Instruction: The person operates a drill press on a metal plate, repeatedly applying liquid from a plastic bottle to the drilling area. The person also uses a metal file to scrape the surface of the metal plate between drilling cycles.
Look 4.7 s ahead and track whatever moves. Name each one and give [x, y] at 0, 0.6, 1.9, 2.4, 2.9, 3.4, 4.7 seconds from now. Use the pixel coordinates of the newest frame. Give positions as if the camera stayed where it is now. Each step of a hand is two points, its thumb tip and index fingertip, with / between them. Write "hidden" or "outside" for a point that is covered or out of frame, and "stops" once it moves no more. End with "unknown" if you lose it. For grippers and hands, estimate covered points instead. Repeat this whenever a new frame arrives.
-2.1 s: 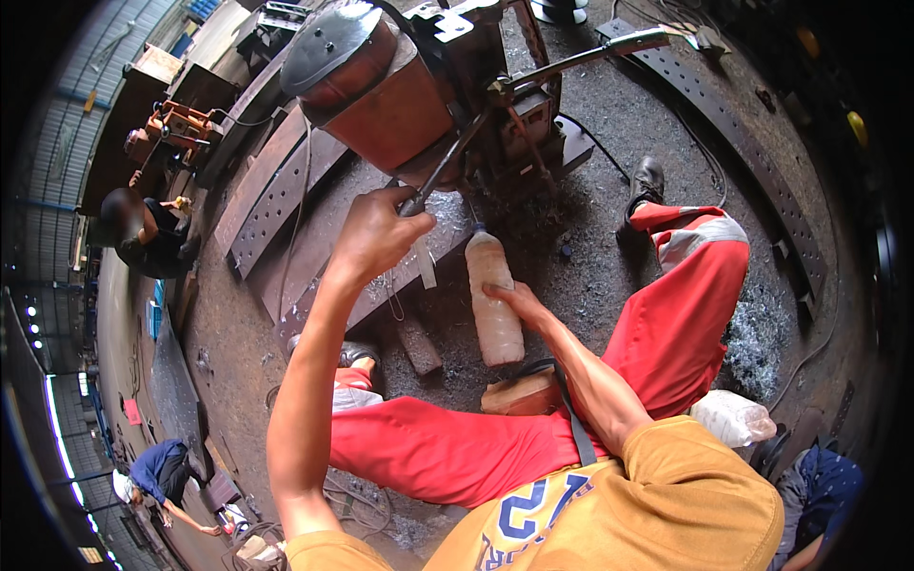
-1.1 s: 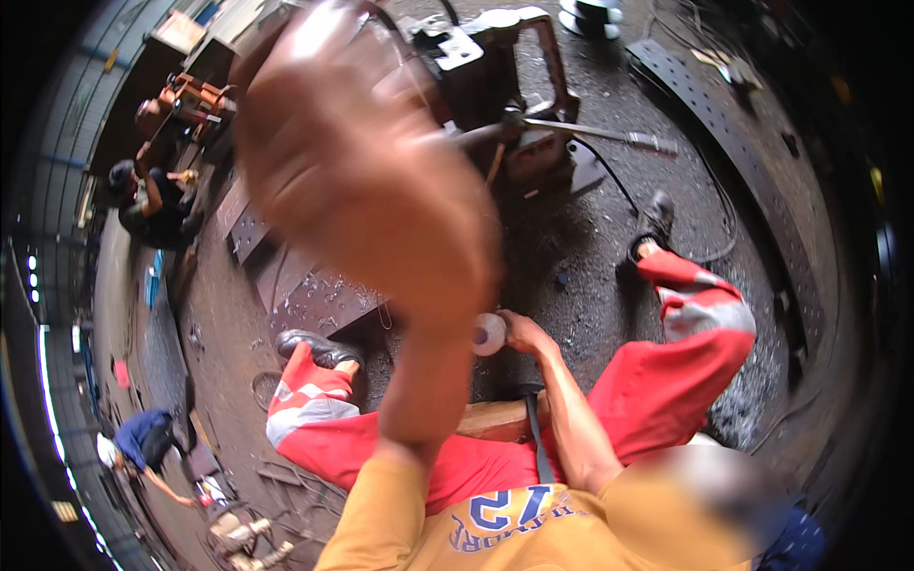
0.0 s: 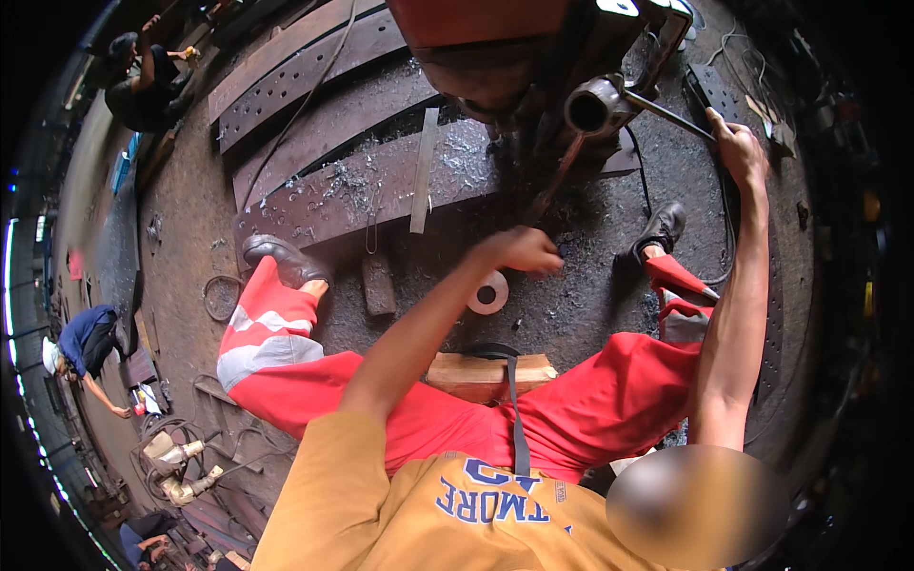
three-spoke drill press feed handle: [614, 94] [560, 75] [600, 83] [616, 91] [605, 85] [611, 90] [612, 99]
flat metal file: [424, 170] [413, 169] [409, 177] [404, 170] stops
thin bent wire hook: [373, 226] [373, 226] [373, 226] [373, 226] [353, 225] [425, 191] [468, 159]
left hand: [560, 262]/[551, 268] [401, 220]/[400, 223] [408, 218]/[411, 225] [373, 240]/[353, 240] [353, 249]/[356, 238] [424, 175]/[436, 175] [466, 170]/[460, 161]
right hand: [710, 108]/[718, 138] [659, 120]/[656, 132] [674, 125]/[670, 145] [682, 129]/[677, 148] [674, 121]/[668, 142] [679, 128]/[673, 147] [680, 134]/[674, 152]

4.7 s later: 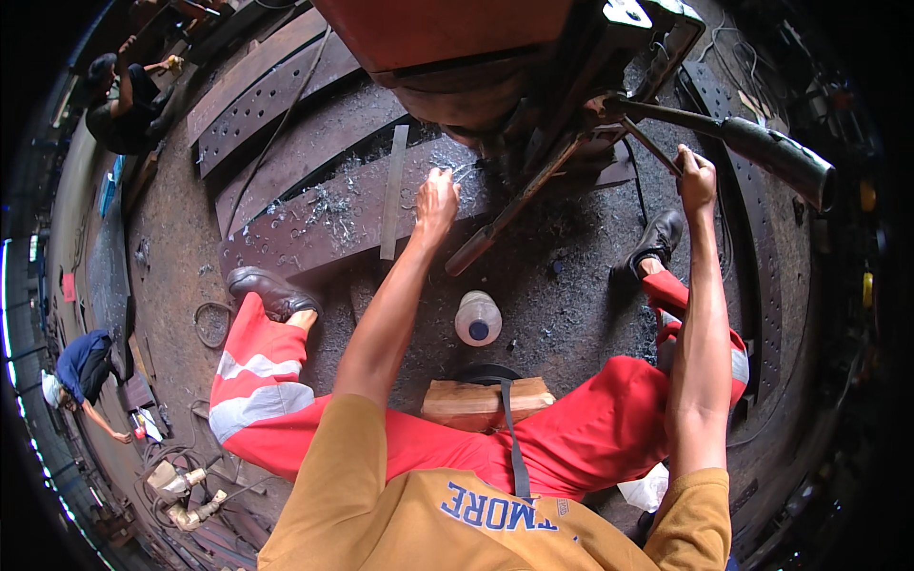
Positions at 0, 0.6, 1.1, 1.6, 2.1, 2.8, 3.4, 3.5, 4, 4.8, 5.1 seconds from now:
translucent plastic bottle with blue cap: [478, 318] [478, 318] [478, 318] [478, 318] [478, 318] [478, 318] [478, 318] [478, 318] [475, 295] [481, 309] [476, 310]
three-spoke drill press feed handle: [608, 107] [604, 100] [607, 100] [621, 89] [587, 140] [610, 90] [615, 103] [604, 99] [610, 99] stops
thin bent wire hook: [457, 176] [451, 171] [361, 191] [330, 207] hidden hidden hidden hidden hidden hidden hidden
left hand: [456, 186]/[448, 176] [448, 178]/[440, 167] [369, 205]/[355, 202] [337, 213]/[322, 201] [182, 214]/[176, 202] [314, 191]/[353, 180] [470, 221]/[427, 213] [465, 203]/[424, 193] [487, 203]/[448, 191] [497, 206]/[457, 199] [497, 209]/[464, 201]
right hand: [680, 144]/[674, 163] [681, 142]/[675, 161] [681, 141]/[675, 159] [692, 137]/[685, 153] [369, 35]/outside [535, 209]/[540, 202] [508, 282]/[509, 247] [479, 322]/[496, 266] [459, 307]/[483, 269] [482, 269]/[472, 272] [475, 272]/[468, 273]

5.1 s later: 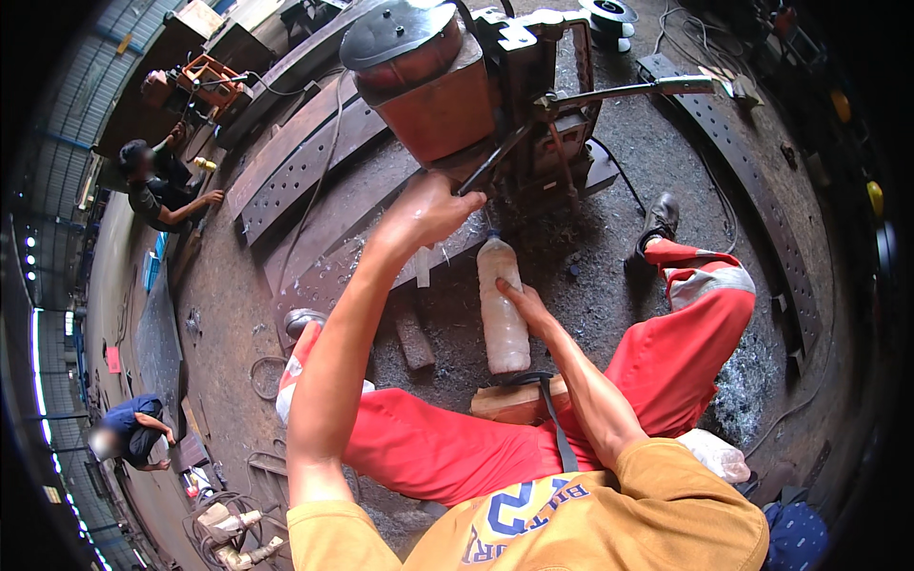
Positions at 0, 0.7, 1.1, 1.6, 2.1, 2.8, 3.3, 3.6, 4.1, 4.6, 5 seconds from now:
left hand: [487, 197]/[468, 203] [490, 197]/[472, 197] [485, 200]/[476, 183] [493, 197]/[478, 192] [490, 199]/[478, 190] [490, 198]/[477, 191] [490, 198]/[475, 197] [483, 201]/[469, 200] stops

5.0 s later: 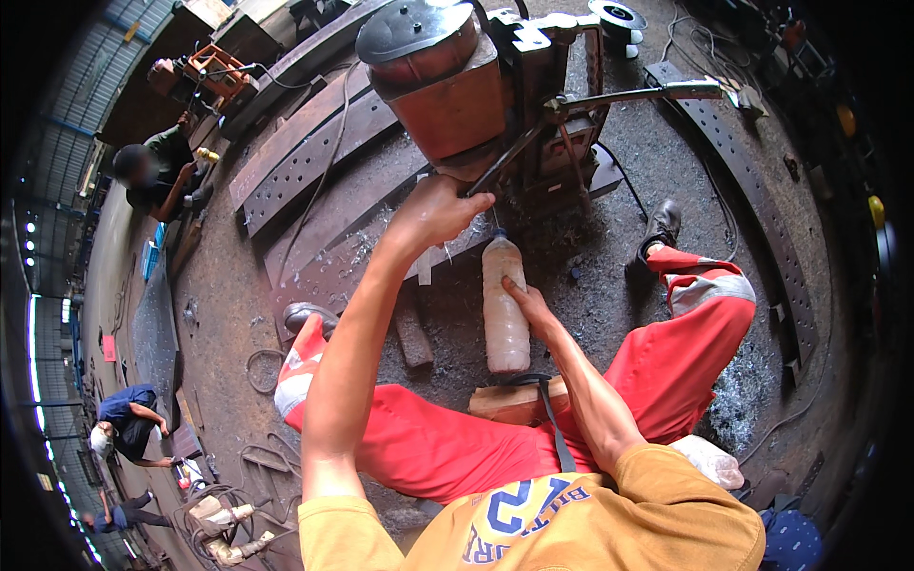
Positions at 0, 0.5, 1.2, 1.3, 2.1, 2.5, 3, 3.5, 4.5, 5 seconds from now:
left hand: [497, 197]/[474, 202] [496, 198]/[474, 204] [496, 200]/[479, 193] [501, 199]/[489, 191] [500, 195]/[491, 189] [500, 199]/[493, 183] [499, 198]/[490, 186] [497, 200]/[487, 192] [492, 199]/[485, 184] [492, 203]/[480, 193]
right hand: [505, 279]/[498, 287] [505, 280]/[498, 286] [502, 287]/[511, 273] [500, 296]/[516, 269] [500, 327]/[510, 284] unknown

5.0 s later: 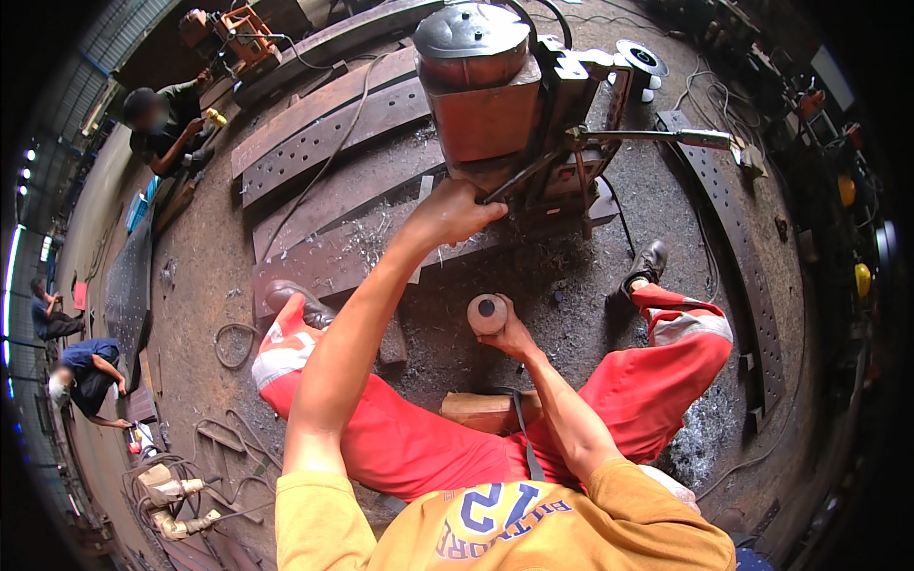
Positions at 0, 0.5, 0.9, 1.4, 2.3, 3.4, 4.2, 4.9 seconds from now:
left hand: [502, 212]/[490, 201] [504, 211]/[494, 198] [502, 210]/[478, 220] [503, 213]/[489, 205] [506, 212]/[486, 210] [507, 210]/[483, 215] stops
right hand: [480, 339]/[499, 292] [480, 339]/[498, 293] [479, 339]/[497, 293] [478, 339]/[493, 298] [479, 338]/[492, 297] [484, 294]/[475, 301] stops

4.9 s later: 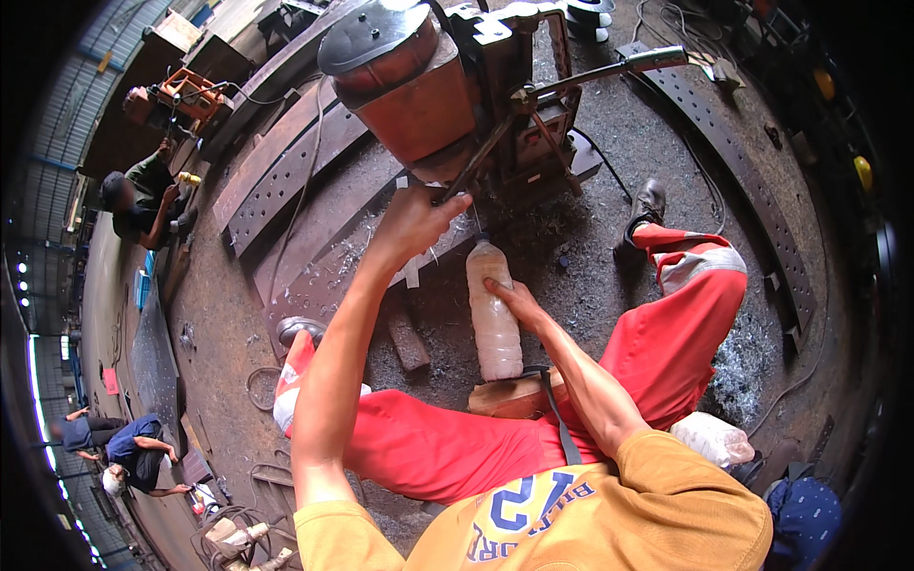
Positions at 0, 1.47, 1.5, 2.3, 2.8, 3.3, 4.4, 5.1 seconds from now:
translucent plastic bottle with blue cap: [494, 310] [491, 317] [495, 311] [489, 292] [493, 298] [493, 297] [502, 279] [504, 282]
left hand: [472, 199]/[449, 213] [480, 200]/[461, 203] [480, 200]/[462, 198] [500, 172]/[481, 193] [496, 174]/[483, 192] [494, 176]/[477, 199] stops
right hand: [487, 282]/[482, 289] [488, 289]/[490, 289] [487, 289]/[490, 289] [483, 303]/[491, 257] [492, 311]/[495, 264] [490, 310]/[491, 265] [506, 268]/[506, 247] [507, 268]/[506, 250]

